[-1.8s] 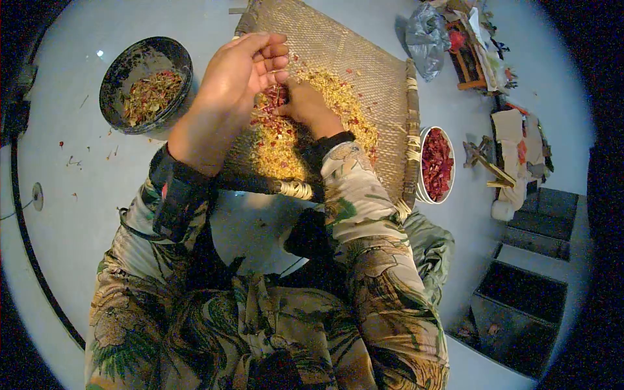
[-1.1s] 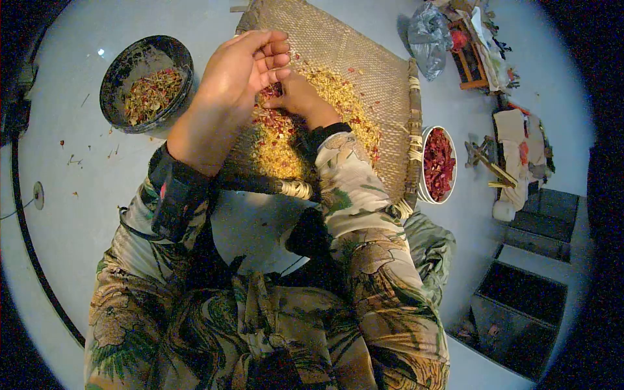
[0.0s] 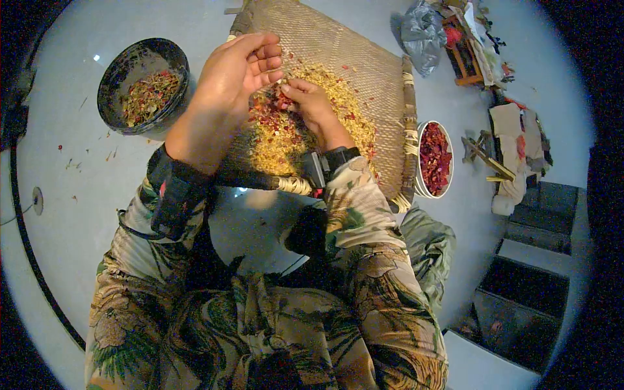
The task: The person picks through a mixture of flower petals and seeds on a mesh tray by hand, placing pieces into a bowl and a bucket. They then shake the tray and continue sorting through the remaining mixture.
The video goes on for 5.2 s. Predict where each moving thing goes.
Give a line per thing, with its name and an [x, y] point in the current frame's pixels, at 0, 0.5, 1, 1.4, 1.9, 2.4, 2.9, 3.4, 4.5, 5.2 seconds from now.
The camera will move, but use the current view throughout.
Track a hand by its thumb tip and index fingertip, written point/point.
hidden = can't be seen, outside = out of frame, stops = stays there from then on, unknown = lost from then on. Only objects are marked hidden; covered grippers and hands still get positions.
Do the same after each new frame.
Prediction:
handful of dried red pieces and stems: [284, 97] [297, 91] [300, 87] [304, 88] [250, 49] hidden hidden hidden hidden hidden
left hand: [261, 35]/[274, 37] [265, 40]/[277, 44] [264, 42]/[274, 46] [272, 48]/[283, 53] [280, 43]/[295, 50] [273, 38]/[286, 46] [259, 39]/[273, 42] [249, 31]/[261, 32] [254, 28]/[264, 32] [253, 27]/[266, 31]
right hand: [284, 88]/[281, 88] [311, 86]/[303, 79] [323, 83]/[310, 73] [325, 79]/[309, 73] [278, 39]/[248, 40] [230, 44]/[212, 53] [304, 81]/[296, 81] [305, 127]/[310, 110] [275, 119]/[275, 103] [273, 84]/[276, 77]

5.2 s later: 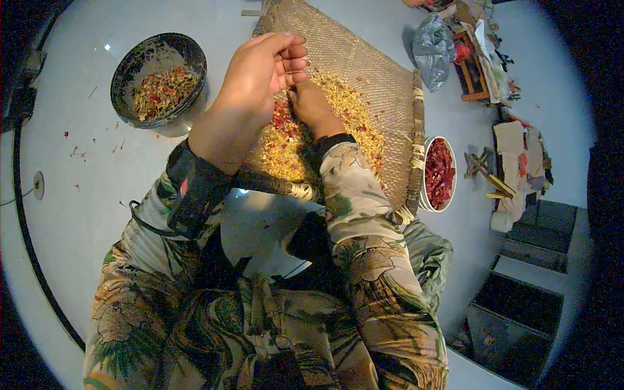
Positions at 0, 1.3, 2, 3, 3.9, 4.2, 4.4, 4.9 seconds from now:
woven mesh tray with wooden frame: [322, 114] [322, 114] [322, 114] [322, 114] [332, 114] [329, 110] [336, 109] [323, 94]
handful of dried red pieces and stems: hidden [303, 96] [200, 21] hidden hidden hidden hidden hidden
left hand: [286, 35]/[298, 40] [278, 38]/[289, 43] [283, 32]/[295, 38] [292, 45]/[298, 49] [259, 64]/[243, 54] [256, 91]/[238, 86] [247, 86]/[237, 88] [216, 71]/[204, 68]
right hand: [290, 91]/[294, 84] [314, 90]/[309, 89] [249, 22]/[231, 12] [380, 144]/[390, 137] [420, 166]/[428, 168] [414, 177]/[417, 175] [420, 179]/[428, 178] [418, 171]/[423, 173]

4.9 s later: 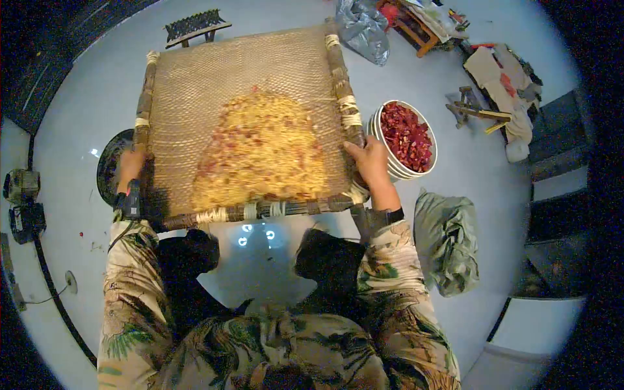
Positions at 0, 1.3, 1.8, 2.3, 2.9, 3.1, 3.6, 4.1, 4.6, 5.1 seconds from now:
woven mesh tray with wooden frame: [248, 124] [280, 125] [271, 130] [263, 136] stops
left hand: [153, 149]/[147, 150] [188, 134]/[178, 128] [175, 136]/[167, 130] [173, 150]/[164, 146] [201, 148]/[198, 142] [208, 148]/[205, 140] [212, 123]/[210, 113] [210, 143]/[198, 143] [196, 131]/[184, 131] [189, 129]/[177, 127]
right hand: [352, 145]/[362, 143] [383, 151]/[386, 149] [372, 155]/[378, 152] [365, 154]/[370, 155] [304, 180]/[306, 174] [290, 171]/[293, 169] [327, 166]/[336, 163] [311, 131]/[322, 133] [271, 104]/[275, 105] [218, 128]/[220, 125]

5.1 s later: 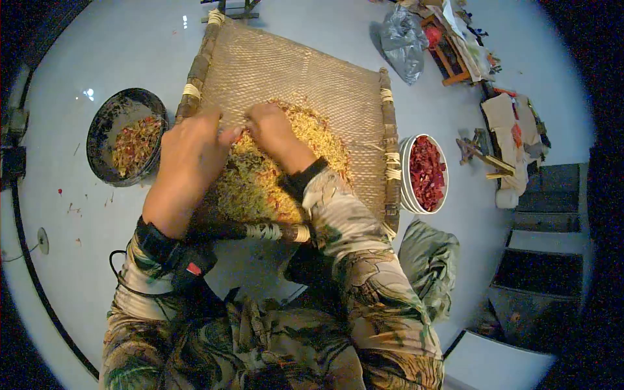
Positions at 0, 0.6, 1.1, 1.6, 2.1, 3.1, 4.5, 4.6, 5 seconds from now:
left hand: [234, 130]/[216, 121] [236, 136]/[218, 130] [228, 128]/[217, 127] [228, 124]/[218, 123] [231, 125]/[217, 123] [231, 125]/[217, 122] [216, 118]/[201, 112] [216, 119]/[202, 109] [222, 120]/[206, 116]
right hand: [252, 121]/[253, 118] [276, 109]/[278, 104] [258, 127]/[259, 123] [235, 146]/[229, 141] [298, 103]/[303, 96] [276, 114]/[285, 104] [255, 110]/[253, 103] [266, 100]/[265, 95] [250, 107]/[259, 91]

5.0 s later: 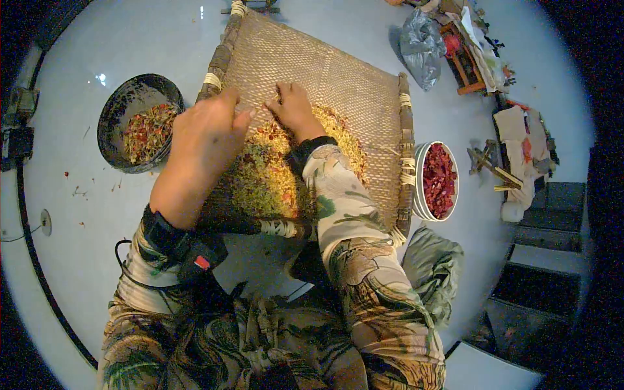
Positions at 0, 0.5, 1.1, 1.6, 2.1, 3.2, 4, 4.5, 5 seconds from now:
handful of dried red pieces and stems: [281, 102] [280, 106] [300, 99] [291, 107] [285, 108] hidden hidden hidden hidden
left hand: [248, 112]/[231, 107] [250, 113]/[234, 102] [255, 123]/[238, 113] [253, 138]/[239, 136] [258, 159]/[248, 158] [253, 161]/[253, 161] [253, 142]/[244, 142] [256, 141]/[242, 140] [251, 143]/[239, 142]
right hand: [271, 101]/[281, 86] [284, 108]/[282, 100] [322, 88]/[305, 84] [315, 97]/[293, 92] [306, 97]/[285, 91] [327, 122]/[324, 124] [327, 115]/[338, 114] [276, 101]/[283, 88] [252, 138]/[248, 129]

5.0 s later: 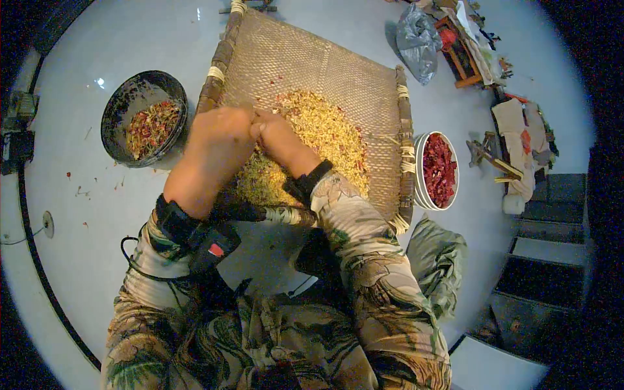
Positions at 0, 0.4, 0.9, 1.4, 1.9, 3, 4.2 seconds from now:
small bunch of dried red pieces: hidden hidden hidden [265, 106] [267, 107] [267, 104] [254, 133]
left hand: [257, 127]/[245, 126] [261, 128]/[245, 121] [257, 124]/[240, 124] [255, 127]/[240, 127] [258, 131]/[242, 129] [256, 125]/[243, 121] [237, 113]/[225, 112]
right hand: [255, 128]/[251, 120] [251, 140]/[248, 135] [261, 133]/[262, 123] [295, 108]/[298, 102] [273, 112]/[277, 103] [266, 113]/[269, 101] [260, 128]/[257, 121]

